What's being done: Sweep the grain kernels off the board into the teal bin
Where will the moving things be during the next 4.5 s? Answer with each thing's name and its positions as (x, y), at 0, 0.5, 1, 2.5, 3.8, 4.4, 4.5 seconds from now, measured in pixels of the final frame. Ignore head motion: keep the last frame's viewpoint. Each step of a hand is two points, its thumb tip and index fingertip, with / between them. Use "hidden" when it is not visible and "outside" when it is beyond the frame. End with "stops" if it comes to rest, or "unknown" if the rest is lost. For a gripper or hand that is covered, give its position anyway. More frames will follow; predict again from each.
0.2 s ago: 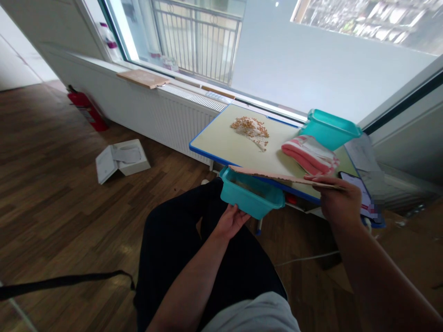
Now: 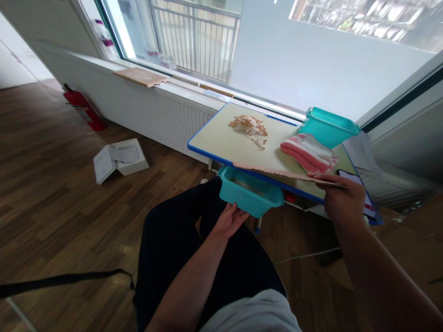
brown cardboard sheet: (287, 175) (292, 178) (297, 181) (309, 182) (318, 180) stops
right hand: (314, 181)/(313, 176) (317, 183)/(318, 178) (321, 186)/(323, 183) (339, 192)/(344, 184) (347, 194)/(354, 187) stops

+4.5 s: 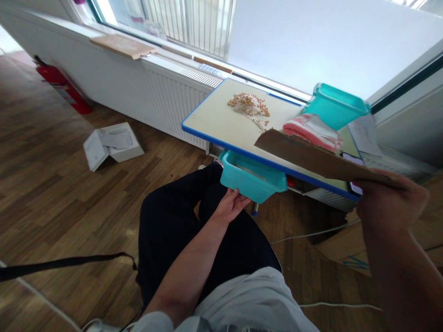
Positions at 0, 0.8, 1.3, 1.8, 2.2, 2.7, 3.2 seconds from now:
brown cardboard sheet: (323, 160) (317, 163) (335, 66) (313, 51) (319, 56) (305, 115) (296, 153)
teal plastic bin: (253, 177) (252, 177) (246, 179) (241, 185) (248, 199) (225, 224) (234, 208)
left hand: (238, 187)/(238, 179) (239, 188)/(239, 181) (229, 187)/(234, 183) (221, 189)/(231, 190) (230, 201)/(240, 206) (211, 221)/(226, 220) (215, 215)/(227, 213)
right hand: (352, 175)/(365, 167) (349, 175)/(357, 167) (355, 117)/(374, 106) (304, 115)/(313, 101) (309, 117)/(317, 102) unknown

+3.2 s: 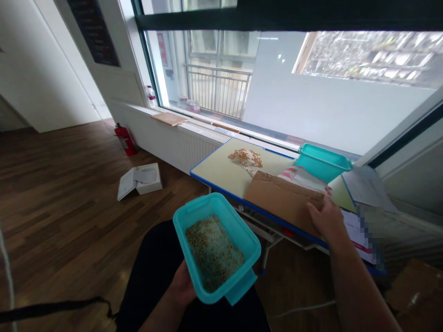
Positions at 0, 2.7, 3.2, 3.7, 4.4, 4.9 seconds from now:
teal plastic bin: (216, 247) hidden hidden (313, 159) stops
teal plastic bin: (323, 163) (360, 167) (368, 166) (410, 167) (192, 192) (188, 208)
right hand: (307, 203)/(320, 196) (361, 184)/(361, 180) (366, 185)/(366, 180) (390, 185)/(398, 187) (209, 217)/(215, 207) (295, 203)/(318, 191)

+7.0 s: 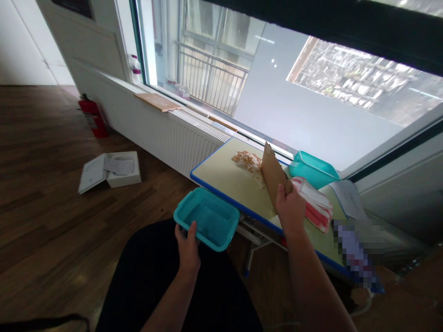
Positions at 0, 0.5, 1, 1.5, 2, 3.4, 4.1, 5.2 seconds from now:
brown cardboard sheet: (274, 175) (267, 176) (261, 178) (251, 178) (242, 177) (210, 143) (215, 156) (227, 166)
teal plastic bin: (207, 219) (207, 219) (207, 217) (203, 215) (208, 212) (204, 206) (207, 208) (219, 215)
left hand: (193, 220)/(184, 217) (194, 220)/(184, 218) (193, 220)/(182, 217) (188, 219)/(177, 217) (196, 215)/(177, 216) (184, 202)/(176, 204) (188, 202)/(180, 203) (197, 207)/(189, 208)
right hand: (281, 186)/(283, 185) (275, 189)/(276, 188) (268, 191)/(270, 190) (256, 192)/(257, 190) (249, 193)/(251, 192) (232, 144)/(234, 137) (238, 153)/(239, 146) (247, 162)/(248, 154)

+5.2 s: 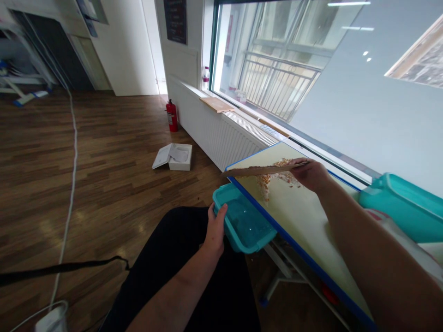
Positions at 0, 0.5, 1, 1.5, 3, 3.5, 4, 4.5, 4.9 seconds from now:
brown cardboard sheet: (265, 170) (270, 176) (273, 182) (279, 194) (299, 236) (310, 255) (310, 243) (428, 252) (418, 282)
teal plastic bin: (244, 219) (248, 222) (253, 229) (260, 239) (286, 272) (301, 289) (299, 286) (295, 283) (293, 278)
left hand: (224, 202)/(217, 202) (230, 206)/(221, 205) (237, 212)/(224, 207) (243, 220)/(230, 213) (264, 242)/(245, 229) (278, 258)/(256, 240) (278, 257)/(255, 241) (278, 258)/(255, 241) (274, 256)/(252, 240)
right hand: (292, 170)/(295, 162) (296, 172)/(303, 168) (302, 182)/(307, 176) (310, 191)/(317, 187) (355, 226)/(352, 227) (372, 244)/(371, 246) (371, 245)/(375, 241) outside outside

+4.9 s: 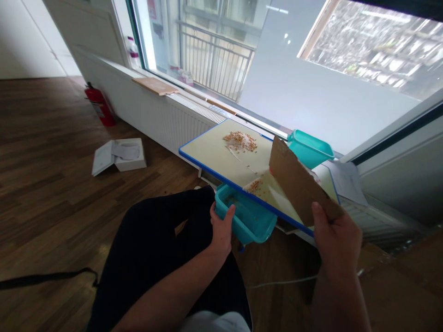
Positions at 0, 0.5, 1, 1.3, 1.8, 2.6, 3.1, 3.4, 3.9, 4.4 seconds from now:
brown cardboard sheet: (299, 183) (288, 184) (279, 184) (273, 184) (262, 182) (250, 180) (252, 180) (257, 181) (262, 183) (263, 171)
teal plastic bin: (246, 214) (243, 212) (239, 210) (236, 208) (231, 205) (223, 199) (224, 200) stops
left hand: (231, 204)/(216, 202) (227, 203)/(213, 201) (224, 202)/(210, 200) (221, 201)/(207, 200) (217, 199)/(202, 199) (209, 195)/(195, 195) (210, 196)/(196, 196) stops
right hand: (313, 203)/(315, 198) (299, 202)/(301, 197) (287, 205)/(292, 198) (279, 205)/(284, 199) (267, 204)/(272, 197) (251, 201)/(260, 191) (256, 202)/(264, 195) (262, 204)/(272, 199) (265, 211)/(274, 206) (262, 216)/(271, 210)

